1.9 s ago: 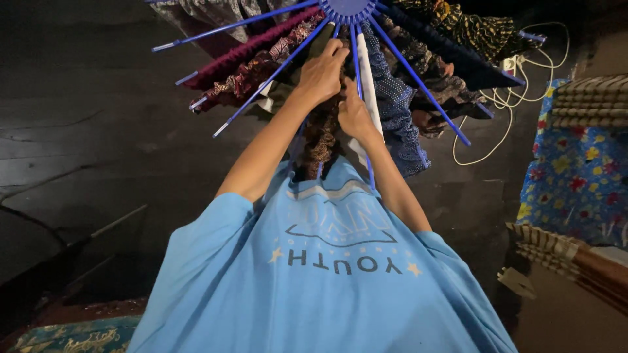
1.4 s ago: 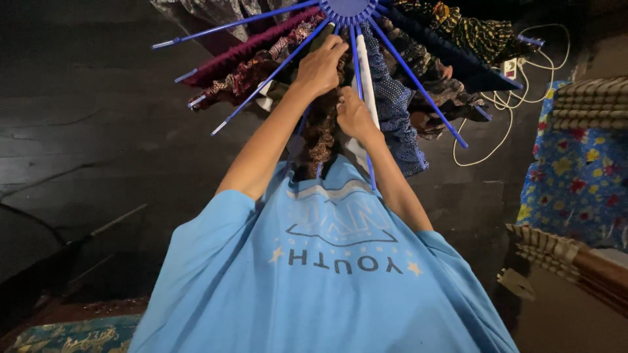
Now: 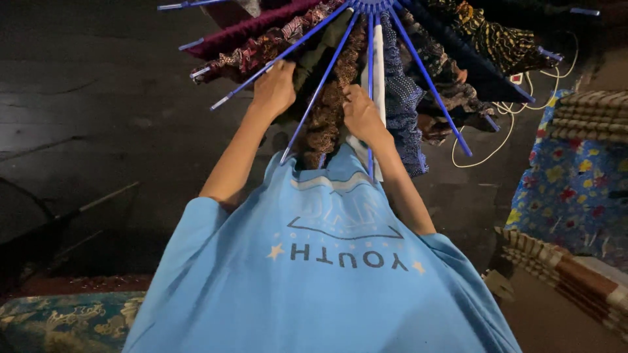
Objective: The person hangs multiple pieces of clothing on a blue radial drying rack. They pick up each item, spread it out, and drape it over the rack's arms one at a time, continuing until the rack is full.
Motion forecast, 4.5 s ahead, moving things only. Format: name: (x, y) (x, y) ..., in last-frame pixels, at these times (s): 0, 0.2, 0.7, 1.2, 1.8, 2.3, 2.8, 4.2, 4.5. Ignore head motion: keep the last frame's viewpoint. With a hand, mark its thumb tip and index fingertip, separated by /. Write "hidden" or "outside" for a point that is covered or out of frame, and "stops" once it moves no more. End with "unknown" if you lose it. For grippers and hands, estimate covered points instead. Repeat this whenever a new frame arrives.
olive green garment: (309, 64) (306, 69) (318, 38) (332, 31) (336, 31) (333, 41) (306, 96) (329, 72) (315, 79)
left hand: (285, 82)/(295, 64) (284, 98)/(287, 99) (335, 54)/(337, 35) (333, 47)/(344, 28) (332, 43)/(341, 28) (329, 42)/(322, 42) (329, 31)/(325, 37) (315, 63)/(311, 74) (306, 76)/(300, 77)
right hand: (348, 103)/(344, 91) (347, 104)/(344, 93) (346, 103)/(347, 94) (345, 104)/(346, 93) (344, 105)/(345, 94) (345, 108)/(345, 98) (344, 107)/(346, 95) (335, 121)/(351, 83) (335, 117)/(350, 79)

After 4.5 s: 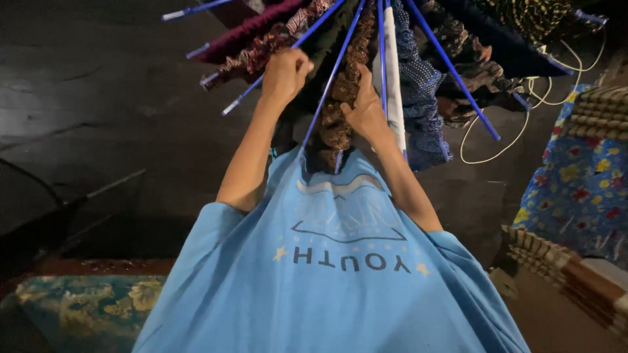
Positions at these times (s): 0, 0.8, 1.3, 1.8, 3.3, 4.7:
olive green garment: (319, 61) (316, 70) (314, 85) (305, 89) (322, 73) (323, 63)
left hand: (313, 60)/(307, 62) (303, 84)/(304, 84) (309, 76)/(305, 81) (294, 109)/(289, 110) (319, 87)/(328, 62) (320, 72)/(320, 35)
right hand: (342, 104)/(359, 64) (350, 102)/(363, 63) (291, 154)/(297, 137) (273, 152)/(293, 131) (271, 141)/(293, 117) (270, 136)/(285, 117)

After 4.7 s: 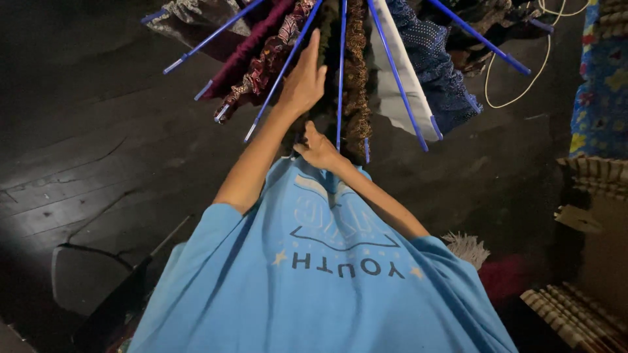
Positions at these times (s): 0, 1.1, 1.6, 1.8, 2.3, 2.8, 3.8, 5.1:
olive green garment: (326, 57) (317, 73) (316, 74) (316, 73) (316, 75) (315, 77) (320, 79) (320, 79)
maroon garment: (245, 54) (245, 54) (235, 76) (265, 41) (264, 44) (247, 63) (247, 46) (247, 46)
white cloth: (400, 76) (400, 76) (400, 76) (400, 76) (400, 76) (400, 76) (401, 83) (400, 93)
left hand: (326, 66)/(317, 30) (308, 27)/outside (288, 19)/(293, 7) (268, 34)/(276, 24) (271, 33)/(271, 21) (233, 84)/(226, 72) (317, 70)/(319, 67) (389, 86)/(400, 76)
right hand: (294, 144)/(302, 122) (302, 144)/(310, 126) (301, 146)/(309, 123) (303, 146)/(309, 128) (305, 146)/(311, 137) (306, 146)/(316, 124) (423, 111)/(432, 95) (403, 121)/(409, 113)

